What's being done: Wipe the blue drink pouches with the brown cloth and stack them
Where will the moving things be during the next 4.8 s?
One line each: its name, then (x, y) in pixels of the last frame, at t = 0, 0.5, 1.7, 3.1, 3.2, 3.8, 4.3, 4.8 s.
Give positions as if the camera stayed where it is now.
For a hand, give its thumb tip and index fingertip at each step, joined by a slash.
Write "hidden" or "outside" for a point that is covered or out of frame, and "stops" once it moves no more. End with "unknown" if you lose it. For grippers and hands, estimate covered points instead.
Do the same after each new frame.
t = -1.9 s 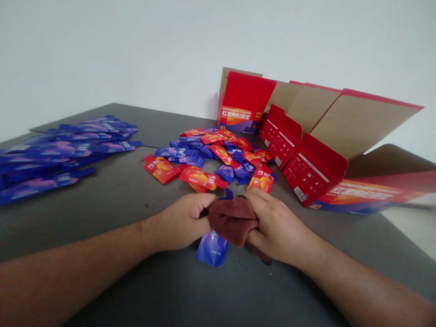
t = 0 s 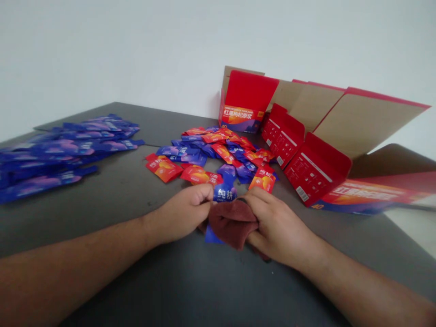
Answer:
blue drink pouch: (221, 200) (221, 202) (220, 201) (222, 199) (221, 202) (221, 220) (222, 201) (222, 222)
brown cloth: (233, 223) (226, 242) (229, 238) (233, 222) (237, 214) (241, 206) (234, 224) (244, 202)
right hand: (244, 224)/(240, 219) (237, 235)/(228, 226) (241, 231)/(230, 223) (243, 222)/(237, 215) (246, 219)/(242, 215) (251, 214)/(250, 211) (246, 220)/(248, 218) (251, 212)/(251, 208)

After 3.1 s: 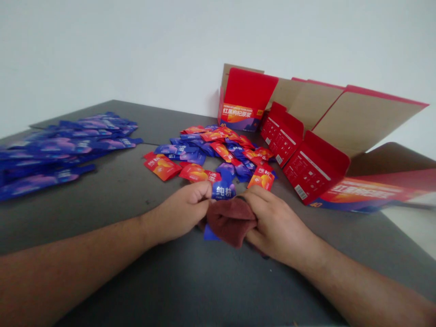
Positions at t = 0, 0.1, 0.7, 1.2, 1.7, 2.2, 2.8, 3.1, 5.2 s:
blue drink pouch: (221, 197) (219, 200) (219, 218) (220, 200) (221, 220) (218, 231) (220, 225) (221, 200) hidden
brown cloth: (232, 221) (236, 213) (240, 205) (233, 223) (243, 200) (236, 216) (242, 201) (234, 217) (236, 218)
left hand: (219, 203)/(214, 208) (221, 205)/(215, 209) (224, 209)/(220, 212) (223, 212)/(220, 214) (222, 211)/(219, 215) (223, 214)/(221, 216) (220, 215)/(216, 218) (223, 208)/(218, 211) unknown
right hand: (241, 220)/(235, 213) (244, 218)/(241, 213) (249, 212)/(249, 209) (245, 218)/(246, 216) (249, 210)/(250, 206) (246, 215)/(247, 212) (247, 211)/(245, 205) (244, 222)/(241, 217) (244, 222)/(242, 220)

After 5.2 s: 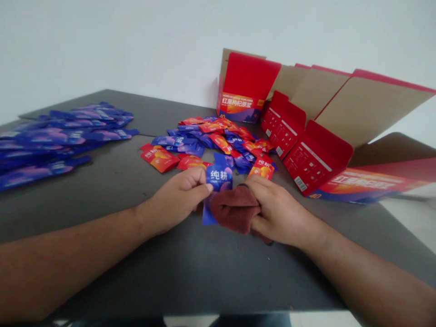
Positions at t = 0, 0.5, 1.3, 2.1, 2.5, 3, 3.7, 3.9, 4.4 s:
blue drink pouch: hidden (219, 189) (220, 188) (221, 210) (222, 212) (221, 193) (221, 190) (220, 193) (220, 210)
brown cloth: (235, 208) (220, 238) (223, 234) (244, 188) (244, 189) (231, 216) (228, 218) (219, 253) (241, 195)
right hand: (243, 213)/(241, 210) (232, 223)/(225, 214) (234, 222)/(228, 215) (249, 200)/(246, 192) (247, 201)/(242, 191) (242, 218)/(238, 213) (234, 221)/(226, 209) (228, 236)/(220, 225) (247, 203)/(245, 198)

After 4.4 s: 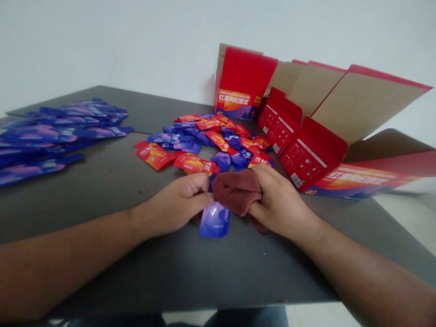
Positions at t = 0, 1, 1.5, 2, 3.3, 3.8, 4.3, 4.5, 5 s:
blue drink pouch: (216, 207) (217, 187) (216, 211) (219, 190) (223, 208) (202, 201) (192, 201) (199, 207) (213, 201)
brown cloth: (237, 192) (226, 216) (236, 193) (227, 213) (265, 168) (267, 184) (261, 196) (258, 203) (258, 193)
left hand: (219, 195)/(214, 201) (213, 191)/(206, 196) (219, 200)/(216, 203) (218, 200)/(216, 202) (218, 201)/(209, 205) (215, 179)/(214, 189) (211, 187)/(212, 200) (215, 189)/(215, 208) (213, 180)/(213, 191)
right hand: (243, 200)/(241, 195) (234, 218)/(228, 210) (244, 198)/(244, 193) (239, 210)/(235, 204) (255, 163)/(255, 158) (263, 172)/(248, 167) unknown

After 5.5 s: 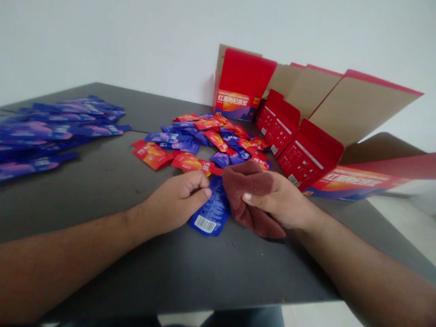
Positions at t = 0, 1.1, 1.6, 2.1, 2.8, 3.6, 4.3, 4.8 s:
blue drink pouch: (213, 206) (218, 206) (215, 209) (215, 212) (215, 194) (215, 185) stops
brown cloth: (250, 196) (238, 185) (228, 208) (233, 195) (221, 227) (224, 212) (223, 215) (217, 231)
left hand: (210, 190)/(201, 198) (213, 194)/(204, 202) (214, 197)/(204, 204) (214, 196)/(204, 203) (211, 191)/(202, 198) (209, 182)/(201, 191) stops
right hand: (238, 198)/(229, 180) (245, 197)/(243, 191) (244, 205)/(242, 202) (245, 201)/(243, 197) (236, 217)/(227, 209) (233, 214)/(225, 204) (231, 215)/(223, 204) (229, 220)/(220, 208)

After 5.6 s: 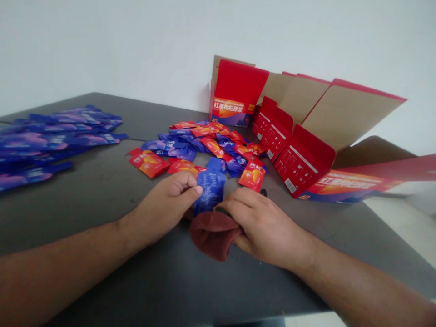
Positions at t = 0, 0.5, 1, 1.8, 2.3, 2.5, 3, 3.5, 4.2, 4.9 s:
brown cloth: (215, 233) (216, 230) (217, 227) (219, 221) (215, 237) (219, 221) (216, 234) (220, 220) (219, 224) (218, 228)
right hand: (226, 227)/(216, 215) (227, 224)/(218, 213) (228, 222)/(220, 211) (229, 221)/(221, 210) (227, 225)/(218, 213) (230, 220)/(222, 210) (228, 224)/(219, 213) (231, 220)/(222, 210) stops

